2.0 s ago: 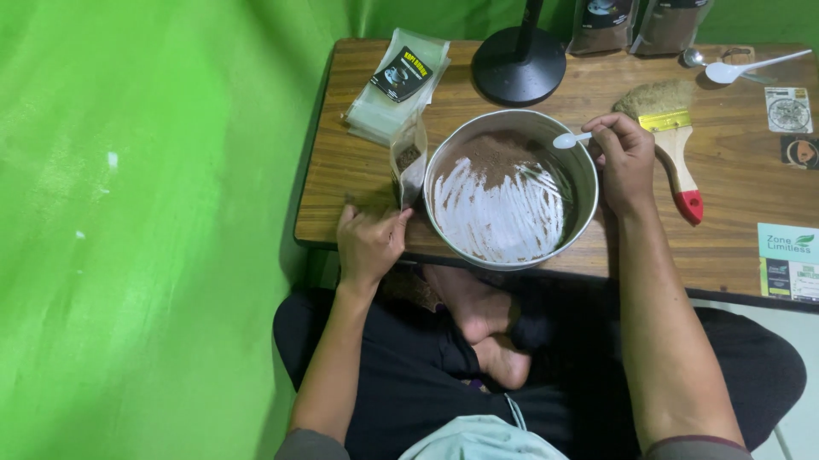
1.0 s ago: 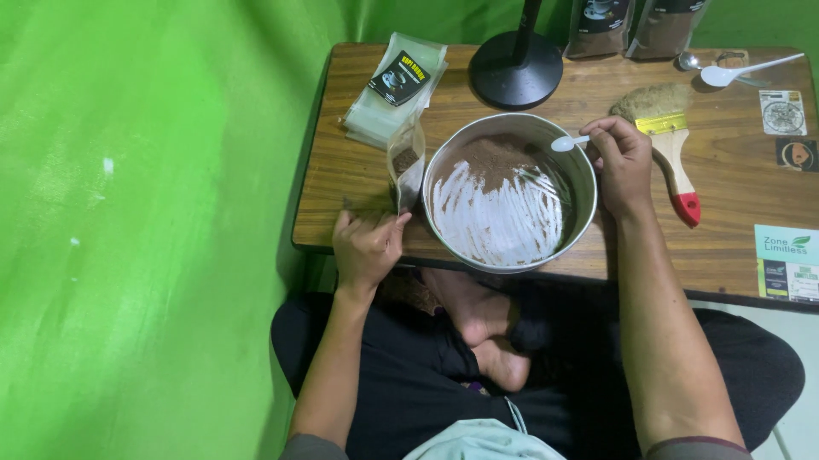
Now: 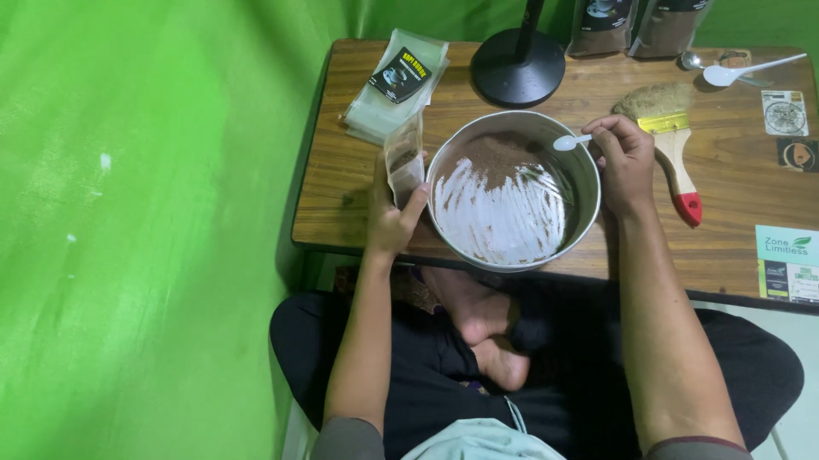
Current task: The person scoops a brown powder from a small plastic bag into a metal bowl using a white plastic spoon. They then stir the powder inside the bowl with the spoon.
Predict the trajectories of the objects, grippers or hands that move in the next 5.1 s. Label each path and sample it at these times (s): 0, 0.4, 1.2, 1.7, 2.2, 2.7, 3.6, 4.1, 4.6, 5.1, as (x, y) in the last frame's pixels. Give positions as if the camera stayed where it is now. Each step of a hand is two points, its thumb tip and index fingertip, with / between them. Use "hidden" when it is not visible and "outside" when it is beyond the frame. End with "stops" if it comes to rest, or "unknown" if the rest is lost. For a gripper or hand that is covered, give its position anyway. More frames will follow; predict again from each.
small white plastic spoon: (572, 141) (570, 140) (568, 142) (568, 139) (576, 125) (541, 151) (515, 138) (449, 120) (468, 99) (514, 156)
right hand: (595, 130)/(582, 129) (594, 131)/(584, 130) (588, 137)/(582, 136) (589, 132)/(581, 135) (609, 118)/(599, 118) (567, 158)/(554, 145) (535, 158)/(532, 138) (485, 141)/(474, 111) (486, 123)/(494, 98) (525, 159)/(524, 158)

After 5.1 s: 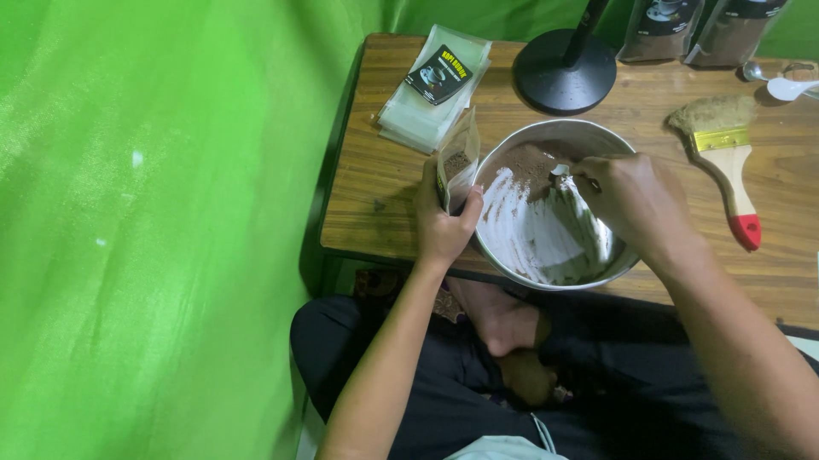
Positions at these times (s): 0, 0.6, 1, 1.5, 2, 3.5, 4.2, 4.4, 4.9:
clear plastic pouch partly filled with brown powder: (457, 164) (457, 162) (458, 161) (458, 162) (458, 162) (412, 177) (419, 187) (423, 186) (415, 185)
small white plastic spoon: (566, 171) (553, 160) (573, 145) (496, 134) (511, 113) (632, 158) stops
left hand: (476, 189)/(457, 162) (477, 187)/(458, 160) (476, 187)/(459, 159) (475, 189)/(457, 158) (473, 189)/(456, 156) (445, 196)/(418, 161) (435, 181)/(418, 150) (438, 183)/(422, 151) (434, 183)/(422, 170)
right hand: (579, 175)/(576, 173) (567, 169)/(563, 156) (595, 168)/(594, 146) (536, 145)/(524, 137) (523, 126)/(529, 115) (654, 144)/(647, 149) stops

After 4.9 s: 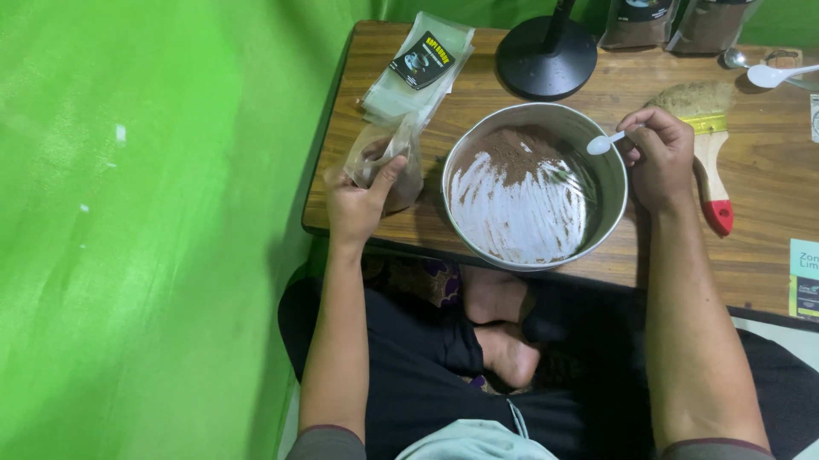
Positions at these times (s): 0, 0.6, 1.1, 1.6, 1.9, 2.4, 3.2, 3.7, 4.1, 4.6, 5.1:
clear plastic pouch partly filled with brown powder: (384, 164) (386, 158) (374, 153) (388, 160) (392, 161) (385, 154) (390, 143) (399, 151) (400, 157) (380, 137) (398, 150)
left hand: (401, 161)/(393, 150) (410, 162)/(391, 121) (398, 155)/(384, 129) (406, 159)/(405, 147) (414, 161)/(408, 131) (421, 170)/(398, 144) (426, 167)/(404, 143) (430, 163)/(410, 134) (436, 179)/(405, 151) (421, 155)/(392, 133) (431, 160)/(413, 141)

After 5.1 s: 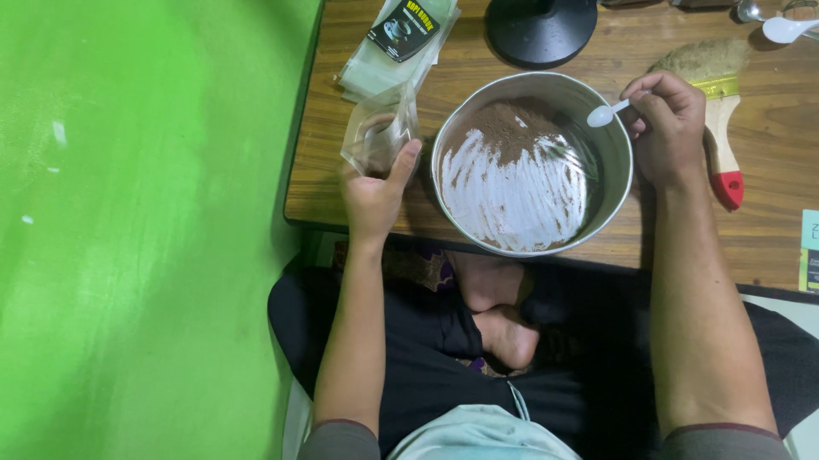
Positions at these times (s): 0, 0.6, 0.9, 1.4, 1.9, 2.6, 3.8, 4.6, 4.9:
clear plastic pouch partly filled with brown powder: (380, 134) (383, 135) (384, 146) (382, 149) (387, 152) (394, 139) (392, 133) (398, 145) (397, 145)
small white plastic spoon: (609, 112) (603, 119) (600, 123) (601, 130) (616, 98) (513, 111) (431, 71) (533, 119) (510, 115)
left hand: (418, 144)/(397, 124) (422, 149)/(399, 130) (422, 153)/(401, 137) (419, 156)/(388, 136) (411, 168)/(403, 161) (357, 172)/(399, 116) (365, 162)/(396, 119) (373, 176)/(393, 131) (362, 176)/(395, 132)
right hand: (631, 95)/(624, 100) (628, 101)/(616, 109) (627, 103)/(614, 111) (626, 107)/(616, 110) (650, 92)/(644, 81) (528, 120)/(517, 110) (459, 68)/(430, 59) (559, 127)/(545, 118) (528, 117)/(517, 115)

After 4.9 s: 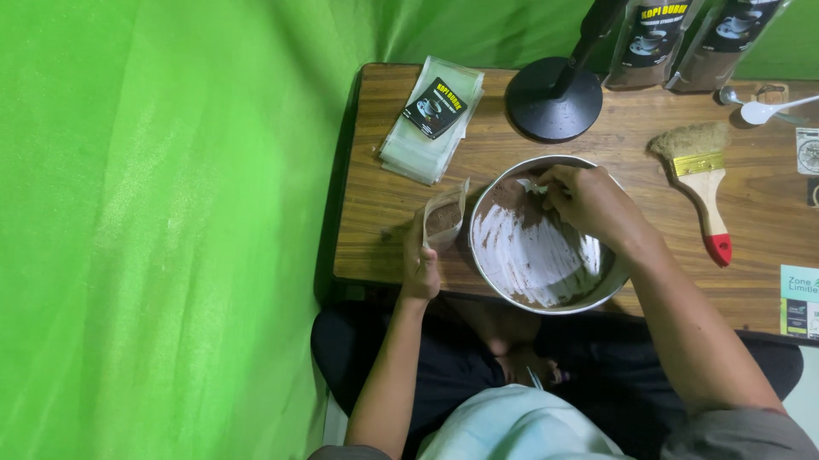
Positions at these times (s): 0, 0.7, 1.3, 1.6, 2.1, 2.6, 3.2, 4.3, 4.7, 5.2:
clear plastic pouch partly filled with brown powder: (444, 220) (444, 217) (444, 220) (447, 223) (441, 222) (458, 205) (439, 223) (431, 233) (439, 228) (460, 235)
small white plastic spoon: (536, 188) (517, 191) (539, 169) (660, 161) (639, 177) (629, 178) stops
left hand: (418, 250)/(439, 204) (426, 250)/(427, 206) (424, 253)/(430, 207) (448, 253)/(448, 205) (463, 238)/(455, 237) (465, 225)/(442, 207) (469, 223)/(438, 203) (465, 226)/(438, 209) (469, 219)/(444, 198) (481, 239)/(490, 195)
right hand: (552, 190)/(542, 187) (553, 189)/(525, 185) (581, 162)/(572, 163) (671, 173)/(674, 171) (658, 176)/(652, 179) (650, 175)/(643, 171) stops

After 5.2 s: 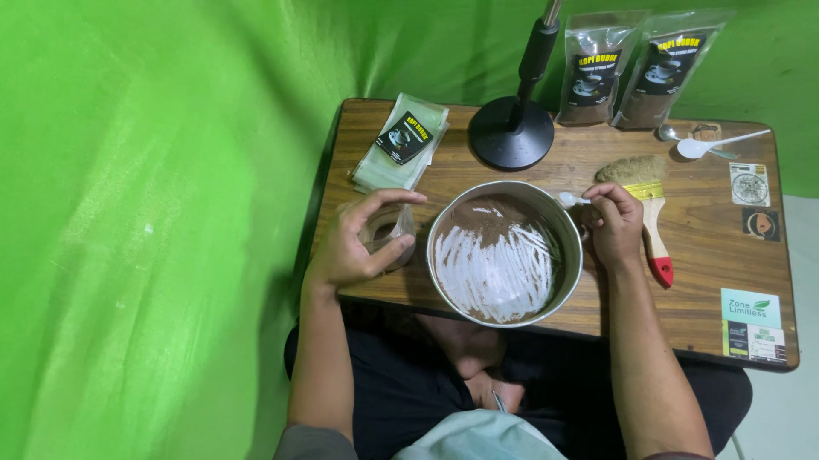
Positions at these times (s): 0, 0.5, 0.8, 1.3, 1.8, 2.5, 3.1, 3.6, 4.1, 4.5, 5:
left hand: (414, 241)/(420, 201) (369, 209)/(407, 193) (419, 219)/(423, 193) (444, 246)/(439, 199) (417, 253)/(416, 204) (417, 235)/(403, 223) (426, 240)/(416, 234) (423, 240)/(412, 231) (420, 239)/(398, 218) stops
right hand: (592, 199)/(585, 196) (593, 199)/(586, 196) (593, 198)/(586, 196) (593, 200)/(585, 197) (592, 197)/(585, 194) (592, 197)/(585, 196) (591, 197)/(584, 195) (588, 195)/(579, 194) (585, 195)/(576, 191) (582, 197)/(572, 197) (577, 198)/(569, 195)

